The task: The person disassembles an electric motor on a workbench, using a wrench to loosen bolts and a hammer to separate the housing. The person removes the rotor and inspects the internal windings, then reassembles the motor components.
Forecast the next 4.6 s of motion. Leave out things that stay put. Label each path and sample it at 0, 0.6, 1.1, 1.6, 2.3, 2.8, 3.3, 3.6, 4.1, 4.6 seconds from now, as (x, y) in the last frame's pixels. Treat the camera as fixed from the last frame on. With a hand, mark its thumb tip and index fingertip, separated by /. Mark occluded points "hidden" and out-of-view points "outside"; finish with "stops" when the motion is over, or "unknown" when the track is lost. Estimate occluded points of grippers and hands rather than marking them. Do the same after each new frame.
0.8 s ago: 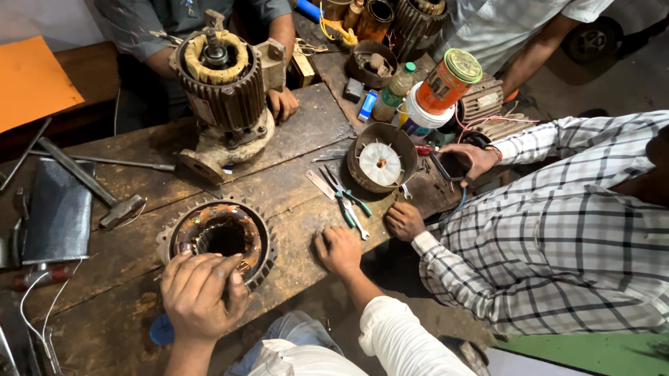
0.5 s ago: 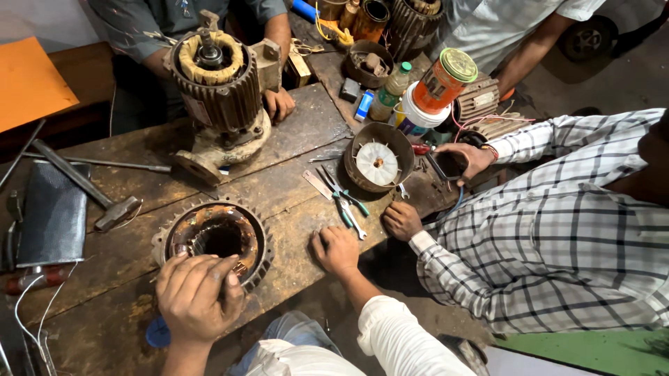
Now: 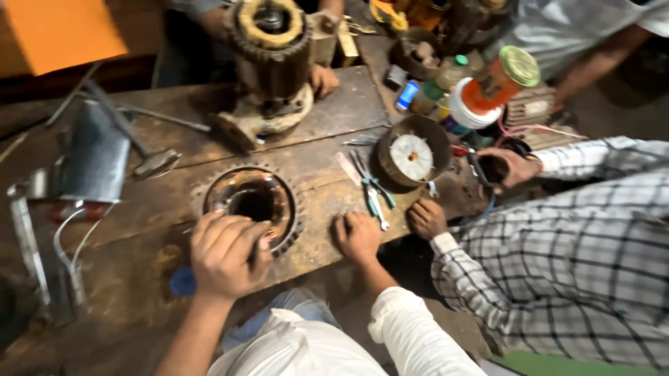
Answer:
left hand: (262, 235)/(264, 225) (263, 232)/(263, 227) (262, 234)/(263, 227) (264, 235)/(263, 227) (256, 240)/(253, 221) (259, 238)/(252, 218) (259, 238)/(259, 230) (260, 238)/(259, 229) (272, 245)/(258, 223) (277, 245)/(263, 225)

